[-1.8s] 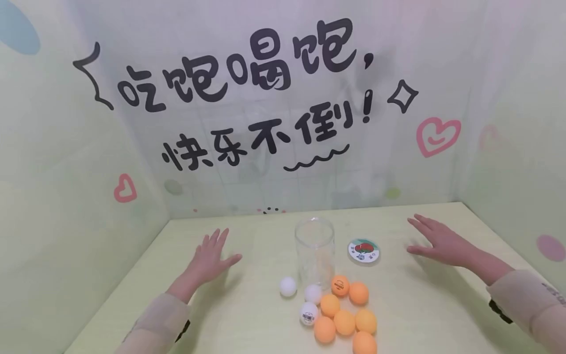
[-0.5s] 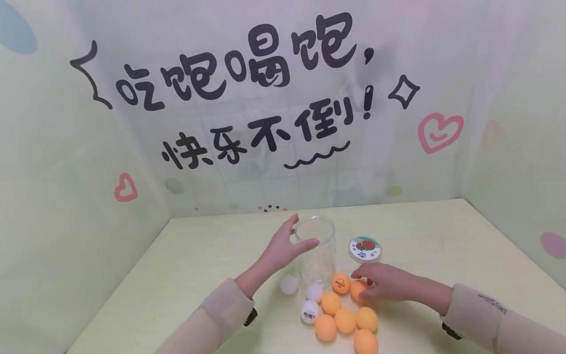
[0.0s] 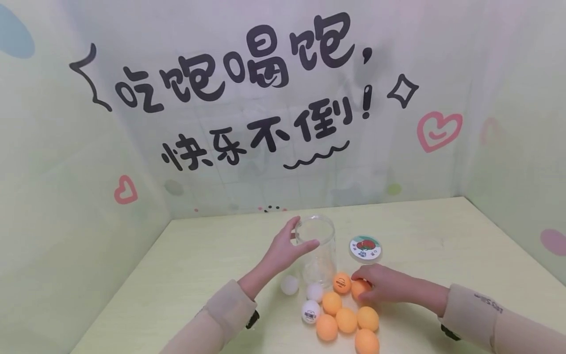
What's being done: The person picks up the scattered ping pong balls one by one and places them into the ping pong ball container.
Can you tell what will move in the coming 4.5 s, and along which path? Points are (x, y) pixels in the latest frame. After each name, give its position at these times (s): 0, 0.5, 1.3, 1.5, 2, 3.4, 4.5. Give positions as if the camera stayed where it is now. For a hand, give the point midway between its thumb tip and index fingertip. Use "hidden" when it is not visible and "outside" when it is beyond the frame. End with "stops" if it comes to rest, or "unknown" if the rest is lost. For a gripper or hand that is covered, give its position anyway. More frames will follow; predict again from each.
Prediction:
orange ping pong ball: (360, 290) (361, 288) (369, 260) (367, 247) (350, 224) (318, 229) (316, 261)
left hand: (300, 227) (300, 228) (298, 233) (298, 235) stops
right hand: (346, 291) (348, 289) (355, 260) (353, 248) (339, 225) (306, 230) (328, 230)

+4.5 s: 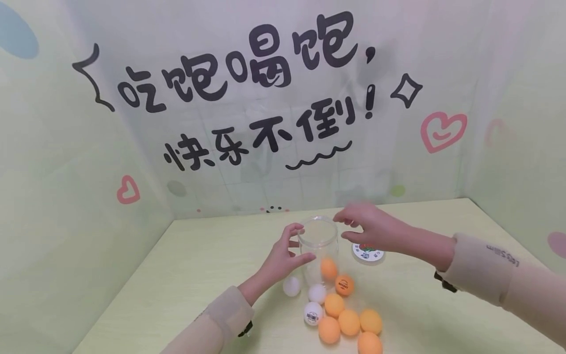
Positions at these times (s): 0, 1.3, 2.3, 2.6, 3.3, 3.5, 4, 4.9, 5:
orange ping pong ball with black logo: (345, 285) (347, 287) (355, 257) (358, 235) (340, 214) (336, 217) (329, 222) (322, 274) (322, 274)
right hand: (330, 231) (334, 288) (343, 259) (345, 240) (328, 218) (323, 220) (317, 224) (317, 229) (320, 230)

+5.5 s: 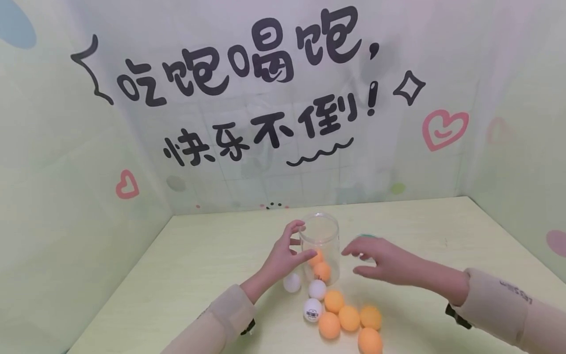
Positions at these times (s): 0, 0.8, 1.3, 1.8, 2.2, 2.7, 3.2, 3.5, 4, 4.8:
yellow-orange ping pong ball: (371, 317) (370, 312) (371, 308) (372, 284) (366, 254) (357, 221) (335, 215) (325, 218) (324, 223) (330, 255)
right hand: (341, 264) (357, 312) (359, 309) (360, 286) (354, 256) (346, 224) (324, 218) (313, 221) (313, 227) (318, 232)

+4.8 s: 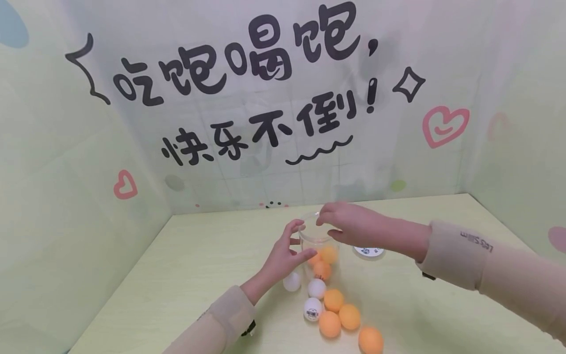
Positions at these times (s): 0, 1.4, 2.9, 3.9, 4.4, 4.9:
orange ping pong ball: (371, 340) (370, 341) (369, 291) (339, 236) (330, 219) (323, 216)
right hand: (318, 231) (361, 346) (359, 296) (330, 241) (321, 222) (314, 218)

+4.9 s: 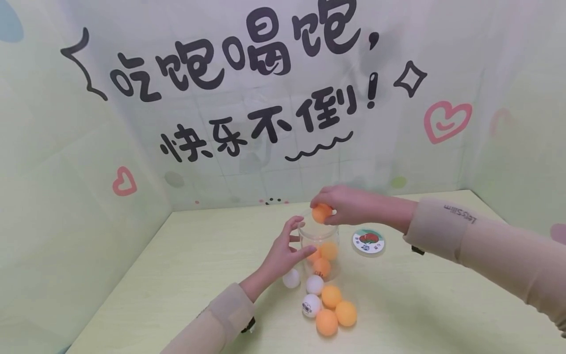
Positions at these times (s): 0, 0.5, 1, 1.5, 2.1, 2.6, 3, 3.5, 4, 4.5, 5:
orange ping pong ball: (322, 212) (313, 254) stops
yellow-orange ping pong ball: (346, 314) (346, 314) (346, 314) (346, 314) (348, 316) (353, 318) (358, 318) (357, 299) (350, 274) (339, 243) (332, 221)
right hand: (313, 215) (313, 219) (314, 226) (326, 291) (338, 317) (342, 321) (346, 320) (346, 303) (340, 277) (328, 246) (321, 224)

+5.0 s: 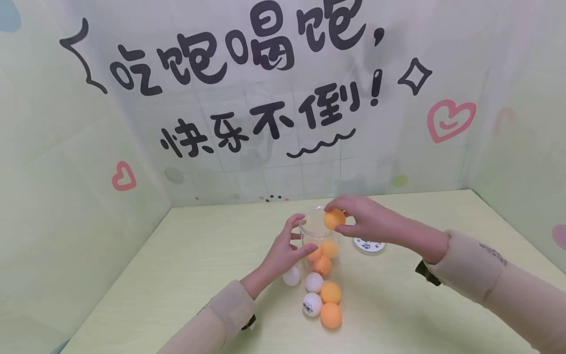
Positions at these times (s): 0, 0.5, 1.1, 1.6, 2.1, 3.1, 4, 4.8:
yellow-orange ping pong ball: (334, 218) (329, 211) (329, 247) stops
orange ping pong ball: (331, 316) (331, 316) (331, 316) (331, 316) (331, 316) (338, 332) (349, 296) (349, 240)
right hand: (323, 221) (317, 212) (318, 215) (320, 218) (322, 270) (331, 333) (337, 300) (338, 243)

